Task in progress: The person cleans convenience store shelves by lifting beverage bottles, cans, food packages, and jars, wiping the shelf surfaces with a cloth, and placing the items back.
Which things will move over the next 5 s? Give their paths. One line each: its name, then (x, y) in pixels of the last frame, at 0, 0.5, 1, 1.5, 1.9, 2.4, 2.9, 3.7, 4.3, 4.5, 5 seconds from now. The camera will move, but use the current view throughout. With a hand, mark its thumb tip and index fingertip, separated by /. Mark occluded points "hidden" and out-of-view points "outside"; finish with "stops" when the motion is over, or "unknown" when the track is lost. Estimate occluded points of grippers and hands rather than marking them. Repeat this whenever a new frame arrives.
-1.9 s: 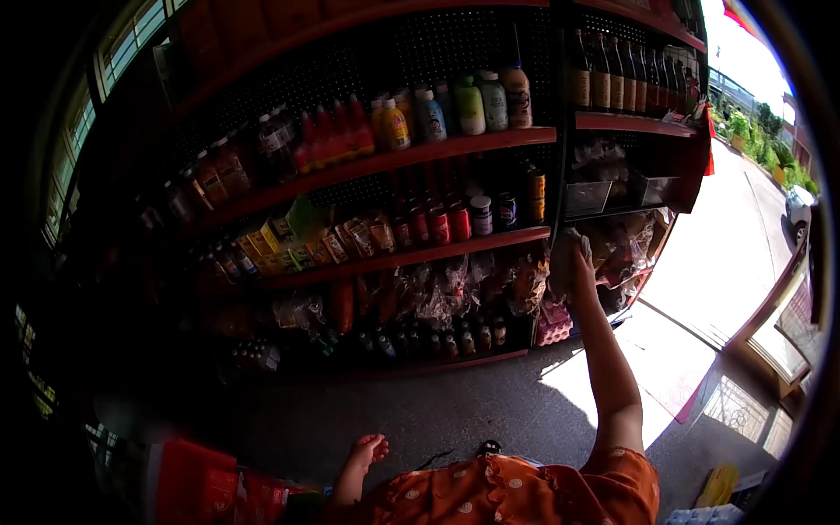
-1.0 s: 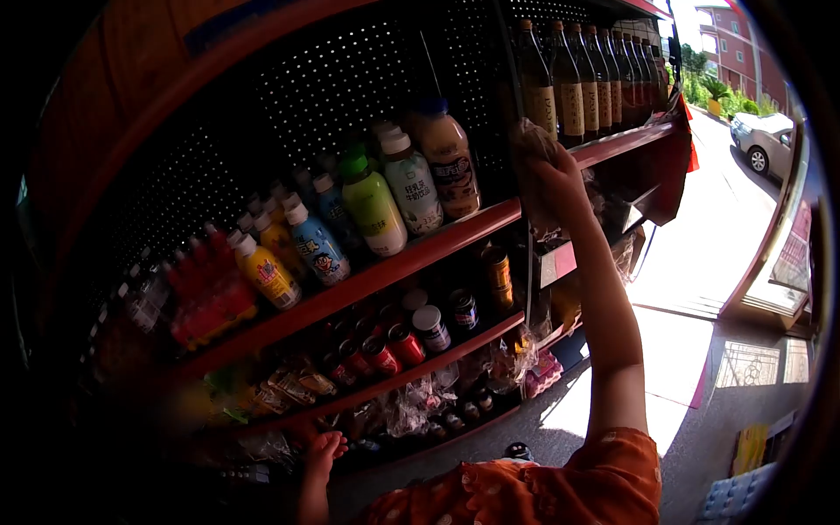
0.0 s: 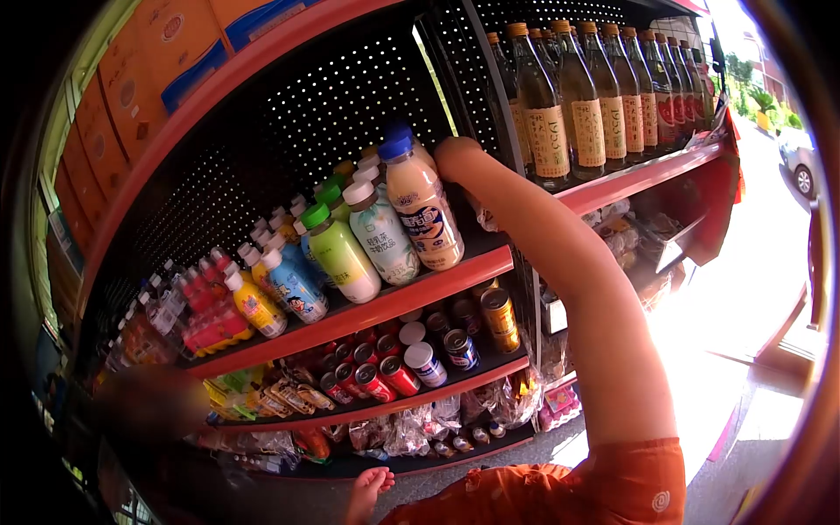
beige cleaning cloth: (483, 214) (463, 196) (503, 224) (516, 244) (514, 243) (485, 256) (527, 218) (510, 237) (455, 279) (407, 297) (403, 305)
beige drink bottle with blue cap: (423, 207) (423, 207) (423, 207) (427, 207) (431, 185) (409, 140) (423, 201) (422, 206) (430, 198) stops
left hand: (381, 472)/(387, 471) (385, 479)/(390, 478) (364, 410)/(364, 396) (422, 151)/(385, 144) (434, 120)/(394, 112) (394, 62)/(351, 65) (426, 145)/(394, 134) (415, 164)/(394, 140) (383, 167)/(358, 150) (346, 204)/(325, 184) (332, 234)/(314, 208)
right hand: (443, 174)/(446, 169) (451, 179)/(453, 177) (490, 209)/(489, 209) (516, 230)/(496, 236) (524, 232)/(493, 233) (485, 243)/(458, 247) (510, 192)/(520, 186) (502, 222)/(495, 217) (489, 304)/(459, 292) (437, 326)/(409, 315) (430, 333)/(414, 327)

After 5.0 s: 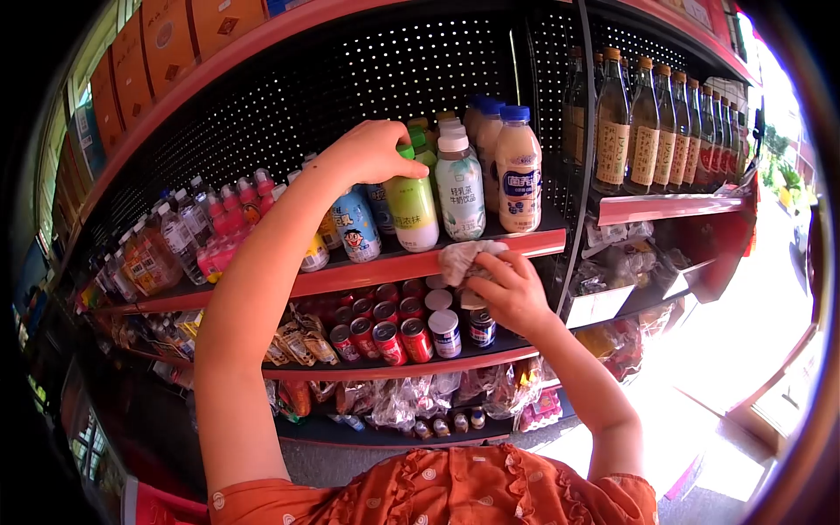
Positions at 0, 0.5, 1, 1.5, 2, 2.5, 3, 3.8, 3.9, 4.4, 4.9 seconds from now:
beige cleaning cloth: (466, 261) (586, 243) (468, 220) (455, 228) (611, 289) (547, 306) (423, 244) (419, 324) (432, 326) (499, 255) (463, 269)
pale teal milk tea bottle with white cap: (459, 188) (460, 188) (429, 114) (393, 134) (463, 185) stops
green bottle with green cap: (412, 205) (392, 208) (392, 208) (392, 208) (392, 208) (390, 204) (359, 130) (406, 188) (413, 194) stops
left hand: (422, 173)/(401, 147) (469, 155)/(452, 132) (427, 70)/(410, 59) (388, 87)/(375, 73) (475, 147)/(457, 132) (390, 171)/(384, 145) (344, 91)/(332, 73) (408, 151)/(392, 131) (419, 160)/(402, 141) (378, 164)/(363, 139) (350, 205)/(345, 181)
right hand: (484, 293)/(473, 283) (593, 270)/(596, 249) (503, 240)/(480, 213) (451, 211)/(449, 204) (632, 280)/(620, 252) (556, 289)/(540, 271) (430, 235)/(427, 211) (437, 352)/(427, 326) (448, 354)/(442, 327) (519, 274)/(506, 253) (466, 298)/(463, 274)

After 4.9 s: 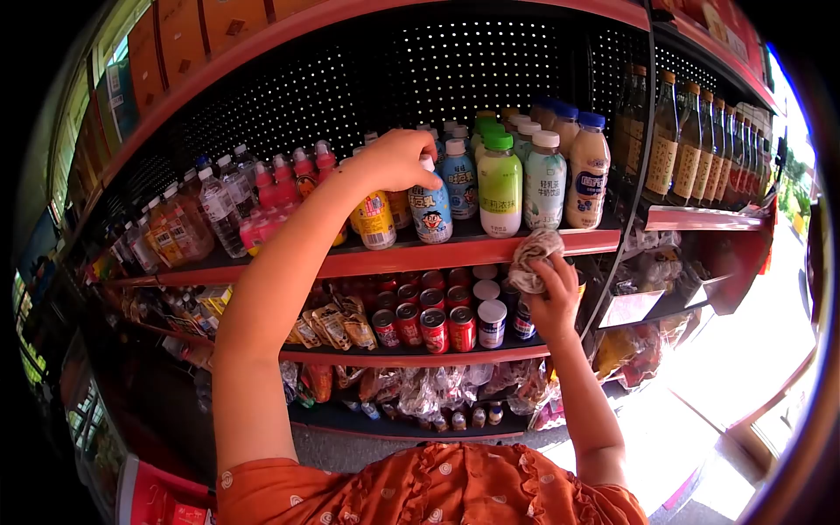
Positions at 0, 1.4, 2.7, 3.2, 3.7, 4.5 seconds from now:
beige cleaning cloth: (534, 259) (490, 342) (361, 277) (501, 252) (581, 258) (209, 279)
small blue cartoon bottle: (429, 205) (451, 202) stops
small yellow bottle with white cap: (374, 218) (374, 218) (364, 202) (370, 208) stops
left hand: (435, 185)/(429, 160) (465, 178)/(453, 154) (366, 178)/(360, 155) (350, 183)/(342, 154) (267, 303)/(271, 291) (189, 295)/(189, 286)
right hand: (533, 286)/(536, 262) (488, 346)/(495, 319) (373, 304)/(354, 292) (512, 279)/(501, 258) (570, 273)/(580, 257) (220, 298)/(204, 285)

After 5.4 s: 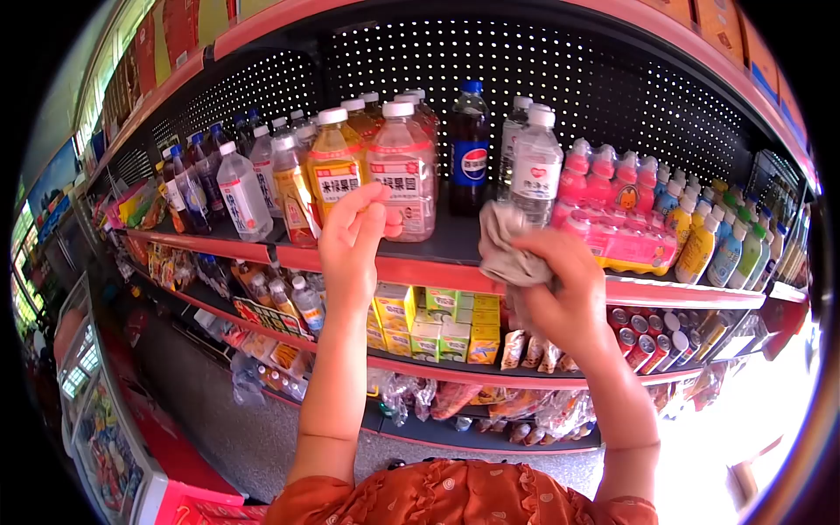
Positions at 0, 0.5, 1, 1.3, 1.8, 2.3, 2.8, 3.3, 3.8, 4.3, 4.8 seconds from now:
beige cleaning cloth: (511, 249) (442, 238) (446, 236) (469, 250) (481, 246) (492, 242) (447, 275) (515, 267) (548, 273) (547, 272) (528, 261)
Pepsi bottle: (470, 150) (470, 150) (475, 138) (452, 83) (399, 73) (440, 110) (466, 154) (471, 169) stops
clear water bottle with white label: (534, 173) (534, 173) (534, 173) (534, 173) (534, 173) (534, 173) (534, 173) (535, 177) (492, 183) (472, 179) (472, 179)
clear water bottle with white label: (524, 144) (524, 144) (524, 144) (524, 144) (524, 144) (524, 144) (524, 144) (524, 144) (524, 144) (528, 169) (541, 130)
left hand: (375, 207)/(379, 187) (439, 106)/(434, 89) (497, 87)/(466, 81) (460, 34)/(429, 30) (406, 29)/(390, 15) (460, 58)/(436, 48) (489, 102)/(467, 88) (548, 104)/(525, 83) (516, 125)/(492, 113) (552, 104)/(536, 79) (567, 77)/(551, 70)
right hand: (533, 271)/(523, 240) (450, 242)/(457, 242) (454, 251)/(459, 248) (449, 227)/(457, 221) (461, 193)/(465, 192) (468, 223)/(473, 229) (450, 272)/(431, 249) (534, 312)/(508, 285) (564, 316)/(544, 291) (567, 309)/(544, 287) (549, 276)/(534, 249)

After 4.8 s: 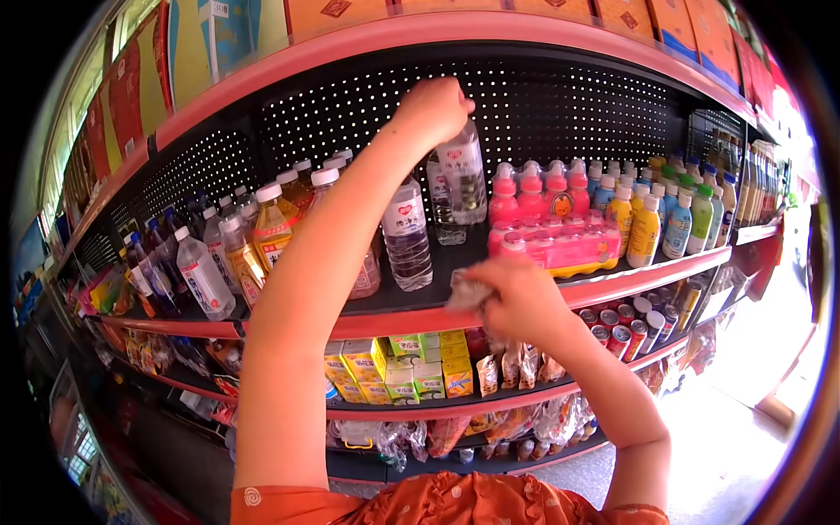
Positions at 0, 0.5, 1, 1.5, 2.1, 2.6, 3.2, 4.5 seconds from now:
beige cleaning cloth: (469, 293) (461, 273) (449, 288) (442, 294) (442, 288) (440, 291) (451, 285) (470, 314)
clear water bottle with white label: (462, 164) (454, 161) (455, 152) (482, 119) (517, 156) (527, 158) stops
clear water bottle with white label: (444, 203) (444, 203) (444, 203) (444, 203) (444, 203) (457, 188) (447, 139) (454, 192)
left hand: (473, 109)/(458, 105) (453, 88)/(437, 83) (457, 80)/(443, 78) (494, 65)/(480, 57) (524, 128)/(510, 126) (476, 147)/(458, 135) (448, 106)/(441, 97) (461, 150)/(458, 143)
right hand: (492, 302)/(472, 281) (453, 260)/(453, 263) (465, 291)/(467, 290) (458, 297)/(458, 287) (454, 295)/(454, 288) (456, 296)/(454, 286) (464, 289)/(456, 275) (456, 321)/(439, 297)

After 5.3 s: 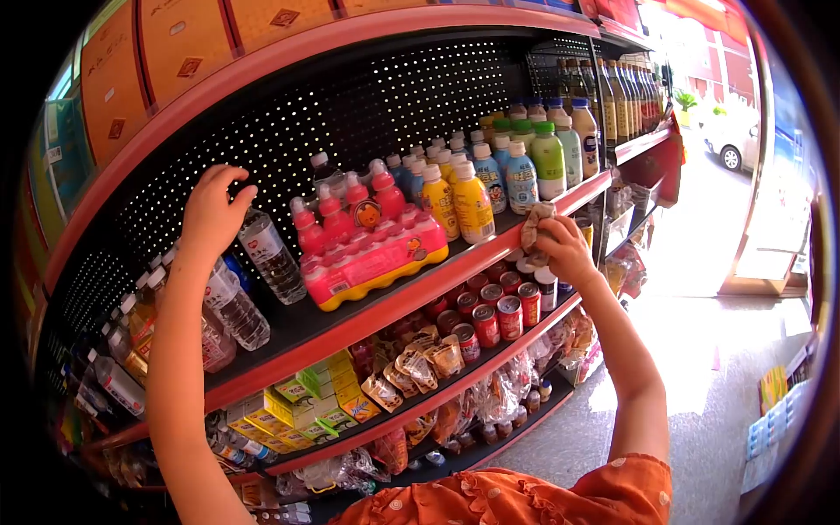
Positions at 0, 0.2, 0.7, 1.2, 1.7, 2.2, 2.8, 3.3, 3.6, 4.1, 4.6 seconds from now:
beige cleaning cloth: (537, 230) (582, 205) (551, 265) (470, 293) (462, 301) (332, 338) (305, 451) (311, 465) (317, 468) (314, 474) (310, 475)
clear water bottle with white label: (234, 303) (234, 303) (234, 303) (234, 303) (234, 303) (234, 303) (234, 303) (234, 303) (223, 296) (241, 275) (258, 247)
clear water bottle with white label: (269, 252) (269, 252) (269, 252) (269, 252) (269, 252) (269, 252) (265, 253) (252, 282) stops
left hand: (250, 190)/(244, 175) (282, 267)/(275, 255) (333, 297)/(307, 269) (338, 299)/(314, 270) (333, 301)/(310, 264) (309, 382)/(276, 310) (306, 452)/(290, 431) (311, 470)/(299, 449) (317, 472)/(306, 451) (314, 474)/(302, 455) (309, 475)/(299, 457)
right hand: (548, 251)/(537, 243) (589, 218)/(581, 205) (555, 261)/(547, 245) (474, 285)/(450, 231) (465, 285)/(442, 235) (353, 335)/(334, 301) (232, 225)/(247, 196) (220, 244)/(237, 215) (174, 264)/(194, 229) (194, 242)/(211, 221) (220, 215)/(232, 202)

